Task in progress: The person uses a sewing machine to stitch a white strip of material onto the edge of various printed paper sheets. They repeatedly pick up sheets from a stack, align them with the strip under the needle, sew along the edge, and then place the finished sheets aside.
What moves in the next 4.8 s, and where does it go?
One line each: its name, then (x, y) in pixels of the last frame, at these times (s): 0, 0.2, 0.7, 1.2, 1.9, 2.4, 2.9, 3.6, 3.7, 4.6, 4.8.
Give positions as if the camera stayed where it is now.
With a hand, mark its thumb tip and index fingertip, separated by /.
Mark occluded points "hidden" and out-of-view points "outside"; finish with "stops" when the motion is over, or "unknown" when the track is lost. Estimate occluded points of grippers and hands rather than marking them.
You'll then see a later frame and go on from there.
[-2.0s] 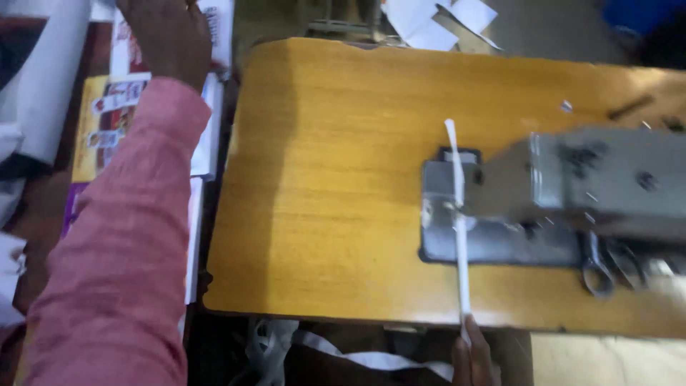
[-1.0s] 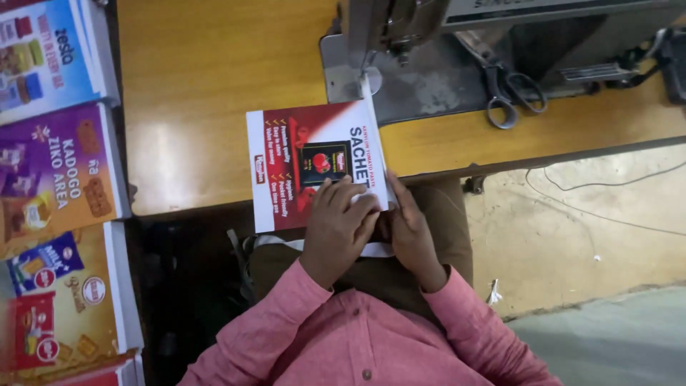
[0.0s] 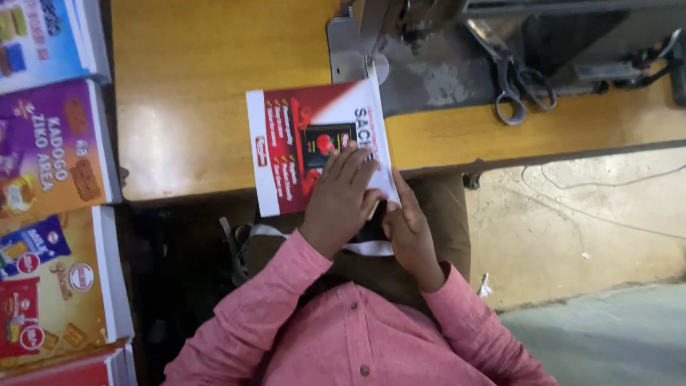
left hand: (387, 193)/(378, 167) (387, 187)/(376, 161) (371, 146)/(386, 123) (388, 160)/(385, 131) (389, 169)/(384, 141) (390, 173)/(385, 127) (389, 171)/(384, 125) (390, 172)/(385, 130) (390, 173)/(385, 130) (389, 173)/(385, 133) (389, 173)/(383, 140)
right hand: (391, 207)/(392, 171) (390, 207)/(391, 171) (390, 212)/(388, 177) (397, 220)/(392, 189) (399, 220)/(396, 191) (396, 216)/(395, 194) (395, 221)/(394, 186) (392, 223)/(394, 188) (391, 224)/(393, 188) (397, 224)/(394, 191) (397, 224)/(393, 190)

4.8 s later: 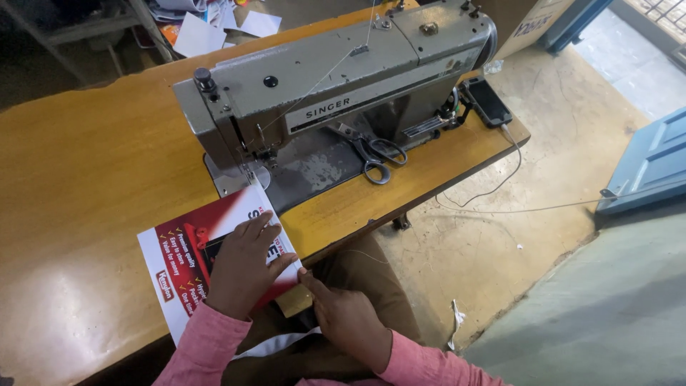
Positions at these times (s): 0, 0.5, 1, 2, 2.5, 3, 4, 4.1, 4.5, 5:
white fabric strip: (299, 267) (298, 268) (296, 267) (280, 240) (268, 218) (266, 214) (291, 260) (289, 259) (288, 259) (285, 251)
red tomato paste sachet sheet: (220, 263) (218, 264) (216, 259) (196, 218) (180, 184) (177, 187) (180, 187) (180, 185) (170, 179) (170, 179)
left hand: (294, 257)/(279, 230) (295, 258)/(278, 222) (291, 260)/(274, 234) (278, 248)/(280, 234) (259, 218)/(261, 210) (260, 218)/(263, 211) (280, 232)/(269, 206) (281, 233)/(269, 207) (281, 233)/(271, 210) (285, 256)/(279, 238)
right hand: (317, 301)/(302, 272) (316, 301)/(302, 273) (314, 300)/(299, 271) (291, 267)/(278, 242) (275, 235)/(268, 220) (275, 232)/(271, 218) (301, 278)/(292, 254) (301, 286)/(293, 257) (301, 292)/(293, 259) (303, 299)/(295, 266)

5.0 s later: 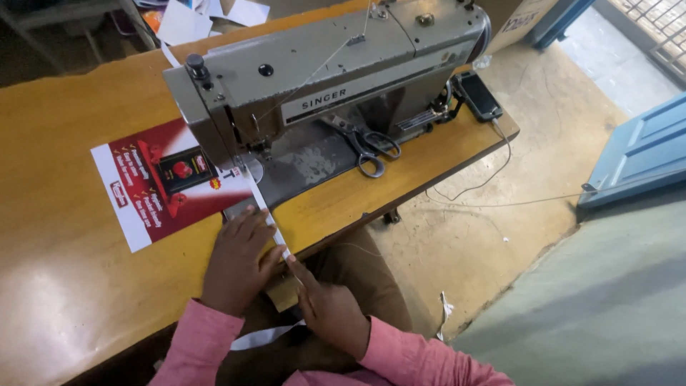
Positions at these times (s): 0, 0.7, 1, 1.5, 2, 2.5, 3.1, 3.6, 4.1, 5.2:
white fabric strip: (281, 242) (285, 245) (287, 246) (285, 246) (275, 238) (276, 243) (273, 241) (284, 240) (282, 247) (290, 272)
blue and yellow Zesta sheet: hidden hidden hidden outside outside outside outside hidden hidden (204, 269)
left hand: (281, 248)/(274, 229) (275, 244)/(282, 226) (277, 245)/(278, 233) (284, 227)/(270, 210) (288, 238)/(267, 218) (282, 229)/(263, 207) (27, 232)/outside unknown
right hand: (299, 290)/(291, 258) (303, 288)/(294, 256) (304, 289)/(296, 255) (304, 287)/(288, 257) (299, 286)/(284, 260) (286, 280)/(272, 253) (304, 278)/(287, 259) (310, 284)/(297, 255) (297, 287)/(294, 259) (297, 287)/(287, 258)

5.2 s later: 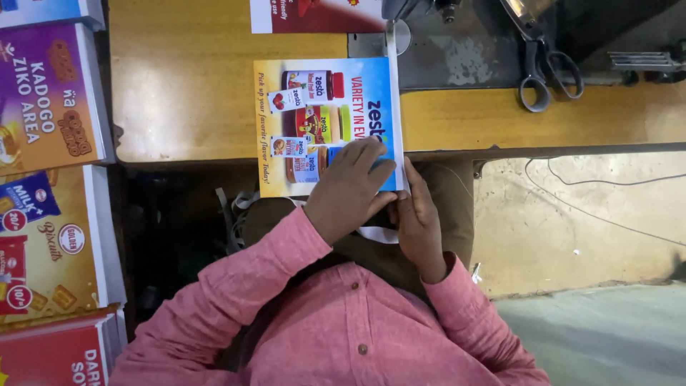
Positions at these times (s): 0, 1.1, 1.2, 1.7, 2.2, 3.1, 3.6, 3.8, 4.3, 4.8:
white fabric strip: (401, 172) (401, 172) (400, 173) (402, 176) (399, 158) (398, 134) (396, 100) (396, 90) (399, 107) (390, 146)
blue and yellow Zesta sheet: (326, 127) (327, 108) (326, 108) (326, 108) (326, 109) (327, 71) (324, 34) (320, 23) (315, 19) (315, 19)
left hand: (399, 196)/(391, 165) (400, 180)/(391, 143) (401, 175)/(390, 140) (393, 133)/(403, 91) (400, 137)/(395, 108) (393, 123)/(392, 107) (379, 94)/(388, 95) (388, 83)/(384, 83) (395, 98)/(402, 88) (362, 141)/(364, 132)
right hand: (401, 190)/(403, 156) (403, 195)/(406, 163) (404, 196)/(407, 163) (404, 195)/(410, 162) (405, 203)/(400, 171) (403, 172)/(401, 141) (402, 122)/(396, 98) (404, 111)/(393, 88) (402, 118)/(390, 100) (396, 190)/(397, 159)

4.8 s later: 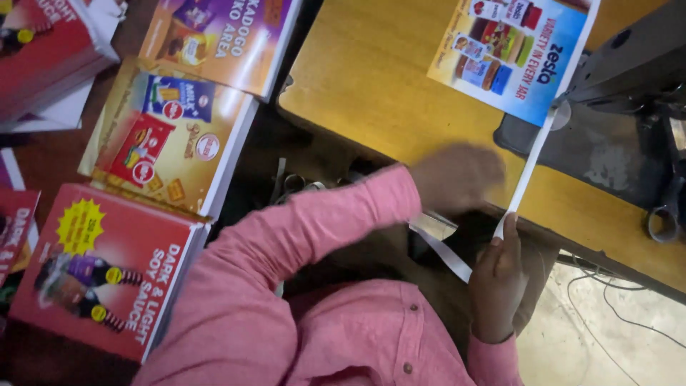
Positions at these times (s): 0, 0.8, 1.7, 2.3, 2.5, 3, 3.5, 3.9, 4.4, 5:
white fabric strip: (514, 204) (515, 204) (523, 209) (515, 234) (513, 229) (519, 214) (522, 207) (523, 206) (519, 203) (529, 189)
purple and orange Kadogo sheet: (218, 27) (215, 30) (465, 167) (461, 168) (461, 167) (464, 169) (469, 151) (478, 131) (484, 123) (503, 99)
left hand: (489, 187)/(492, 180) (258, 58)/(258, 64) (526, 238)/(505, 226) (512, 195)/(526, 181) (512, 195)/(546, 172) (526, 219)/(537, 186) (526, 197)/(539, 168) (535, 177)/(545, 151) (530, 190)/(537, 163) (523, 182)/(525, 174)
right hand: (500, 245)/(513, 218) (496, 248)/(510, 222) (523, 249)/(503, 232) (512, 249)/(522, 223) (503, 251)/(520, 226) (501, 247)/(513, 221) (513, 233)/(525, 209) (523, 222)/(531, 197) (498, 245)/(518, 215) (520, 227)/(528, 197)

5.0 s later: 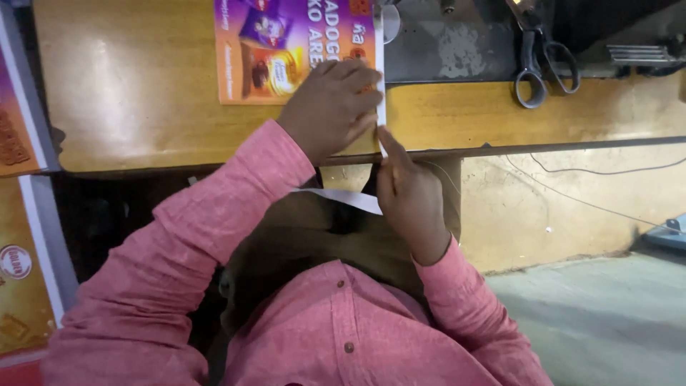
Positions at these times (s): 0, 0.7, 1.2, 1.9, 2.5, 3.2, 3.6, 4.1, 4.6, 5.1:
white fabric strip: (382, 120) (382, 76) (394, 101) (389, 136) (389, 143) (386, 153) (388, 158) (392, 193) (383, 168) (384, 162)
purple and orange Kadogo sheet: (298, 38) outside (291, 0) stops
golden biscuits sheet: (17, 266) (17, 266) (17, 266) (17, 266) (17, 266) outside (195, 120) (301, 131) (304, 127) (304, 123)
left hand: (374, 115)/(372, 105) (368, 72)/(373, 70) (370, 89)/(388, 74) (394, 118)/(390, 96) (169, 195)/(107, 171) (48, 229)/(45, 211) (227, 123)/(233, 116) (383, 141)/(374, 127) (379, 129)/(382, 99) (389, 142)/(381, 110)
right hand: (390, 164)/(384, 130) (390, 99)/(381, 72) (399, 119)/(384, 79) (388, 186)/(392, 153) (390, 198)/(387, 165) (387, 201)/(382, 168) (390, 207)/(392, 171) (395, 203)/(394, 167) (385, 211)/(389, 174) (383, 211)/(387, 177)

